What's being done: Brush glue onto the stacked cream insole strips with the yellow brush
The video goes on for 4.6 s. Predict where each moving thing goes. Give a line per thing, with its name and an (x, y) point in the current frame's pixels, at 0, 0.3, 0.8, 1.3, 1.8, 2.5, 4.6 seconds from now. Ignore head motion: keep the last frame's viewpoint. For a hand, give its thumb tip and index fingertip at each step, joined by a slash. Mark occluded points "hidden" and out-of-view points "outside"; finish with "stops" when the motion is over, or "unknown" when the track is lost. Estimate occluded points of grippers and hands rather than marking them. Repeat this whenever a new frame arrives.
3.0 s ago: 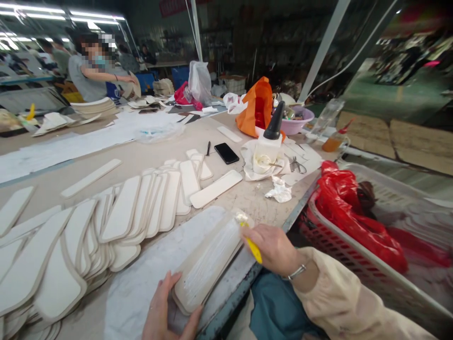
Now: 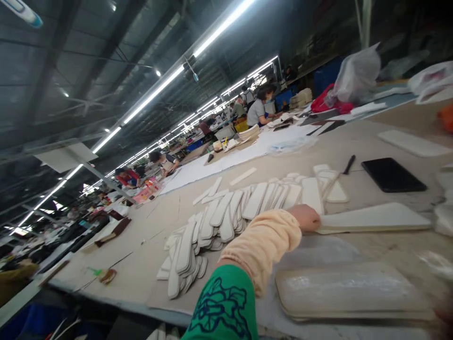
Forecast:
yellow glue brush: hidden hidden outside (409, 301) (392, 294) (386, 291) outside
cream insert strip: hidden (339, 194) (345, 301) (322, 282) (311, 274) (310, 276) (356, 304)
beige insole strip: (350, 288) (350, 288) (350, 288) (350, 288) (350, 288) (350, 288) (338, 296)

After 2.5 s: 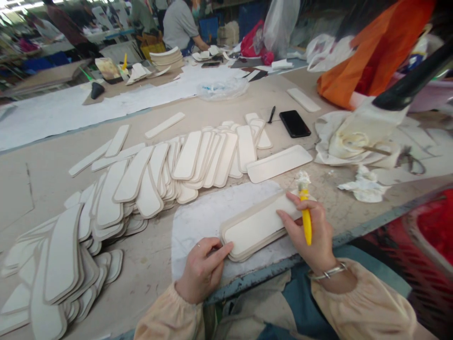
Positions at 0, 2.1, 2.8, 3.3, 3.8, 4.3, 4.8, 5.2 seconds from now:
yellow glue brush: (306, 212) (343, 210) outside outside outside outside outside (441, 219)
cream insert strip: (262, 225) (249, 223) (306, 233) (325, 245) (325, 256) (327, 256) (323, 257) (294, 247)
beige insole strip: (261, 225) (265, 227) (354, 257) (371, 271) (360, 276) (354, 271) (340, 268) (302, 252)
right hand: (281, 214)/(296, 209) (321, 205)/(336, 205) outside outside outside outside outside (395, 213)/(422, 212)

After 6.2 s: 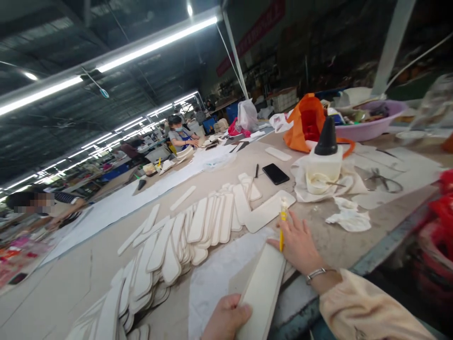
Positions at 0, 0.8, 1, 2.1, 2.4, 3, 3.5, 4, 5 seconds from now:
yellow glue brush: (282, 227) (310, 232) (308, 232) (290, 242) (299, 241) (263, 273) (308, 236) (258, 302) (260, 320)
cream insert strip: (263, 288) (234, 198) stops
beige insole strip: (263, 288) (234, 198) stops
left hand: (253, 307)/(259, 311) (229, 200)/(226, 196) (239, 257)/(230, 236) (255, 312)/(239, 275) (253, 315)/(229, 273) (248, 307)/(223, 270) (247, 303)/(228, 271) (247, 304)/(224, 271) (247, 304)/(224, 269)
right hand: (272, 237)/(277, 230) (296, 232)/(300, 228) (294, 230)/(298, 224) (298, 259)/(285, 247) (293, 261)/(291, 247) (249, 268)/(253, 283) (290, 235)/(292, 238) (244, 297)/(247, 310) (251, 310)/(252, 314)

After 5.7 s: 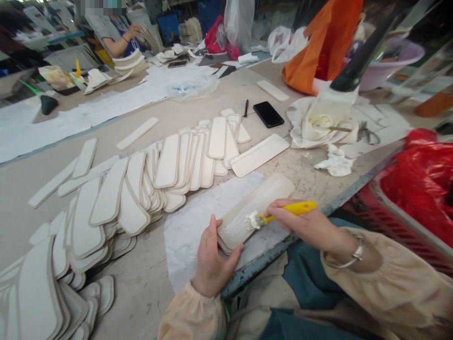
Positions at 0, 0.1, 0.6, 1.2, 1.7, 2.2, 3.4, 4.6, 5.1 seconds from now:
yellow glue brush: (285, 211) (303, 202) (313, 175) (265, 248) (286, 232) (336, 193) (361, 191) (365, 188) (344, 203)
cream insert strip: (260, 155) (260, 155) (260, 155) (260, 155) (260, 155) (260, 155) (260, 155) (271, 144) (287, 204)
left hand: (237, 244)/(213, 215) (238, 244)/(214, 215) (237, 243)/(215, 216) (237, 243)/(215, 216) (237, 243)/(216, 216) (236, 244)/(221, 220) (223, 201)/(217, 204) (244, 159)/(240, 168) (240, 219)/(241, 224)
right hand: (269, 212)/(268, 223) (276, 205)/(273, 215) (296, 176)/(291, 185) (255, 245)/(252, 252) (281, 228)/(281, 232) (316, 190)/(308, 199) (357, 180)/(340, 179) (349, 182)/(346, 176) (313, 187)/(327, 179)

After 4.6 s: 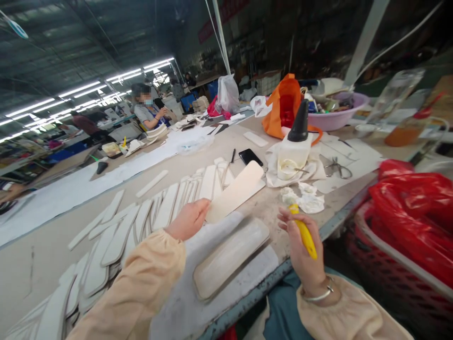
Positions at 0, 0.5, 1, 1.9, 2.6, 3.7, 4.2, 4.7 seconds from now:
yellow glue brush: (303, 230) (282, 244) (259, 227) (265, 242) (263, 241) (267, 224) (241, 256) (270, 228)
cream insert strip: (234, 192) (248, 244) (240, 245) (239, 246) (232, 249) (227, 258) stops
left hand: (209, 208)/(209, 214) (206, 261)/(210, 266) (202, 264)/(209, 267) (183, 264)/(189, 261) (189, 300)/(197, 287) (190, 296)/(201, 285) unknown
right hand: (289, 224)/(290, 218) (257, 230)/(272, 221) (261, 235)/(262, 224) (243, 235)/(257, 228) (242, 238)/(256, 229) (256, 224)/(261, 221) (229, 266)/(234, 257) (260, 231)/(265, 227)

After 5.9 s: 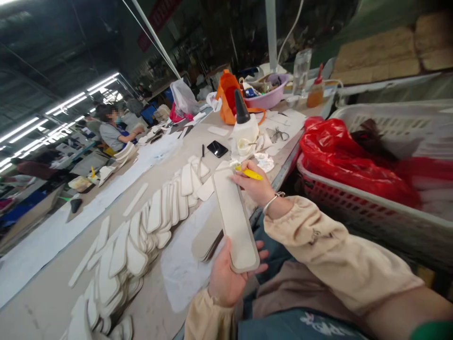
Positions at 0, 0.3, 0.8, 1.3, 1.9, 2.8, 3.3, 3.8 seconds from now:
yellow glue brush: (248, 173) (257, 174) (249, 179) (224, 202) (218, 199) (255, 189) (250, 195) (253, 196)
cream insert strip: (235, 219) (243, 222) (238, 227) (224, 240) (227, 241) (236, 236) (199, 225) (144, 211)
beige insole strip: (235, 219) (243, 222) (238, 227) (224, 240) (227, 241) (236, 236) (199, 225) (144, 211)
left hand: (231, 235)/(251, 237) (252, 247)/(255, 245) (248, 252)/(250, 251) (230, 254)/(233, 255) (231, 256)/(237, 261) unknown
right hand: (230, 177)/(243, 173) (238, 178)/(251, 173) (232, 186)/(243, 180) (215, 209)/(218, 205) (212, 209)/(215, 201) (241, 192)/(252, 191) (238, 197)/(248, 195) (239, 196)/(247, 194)

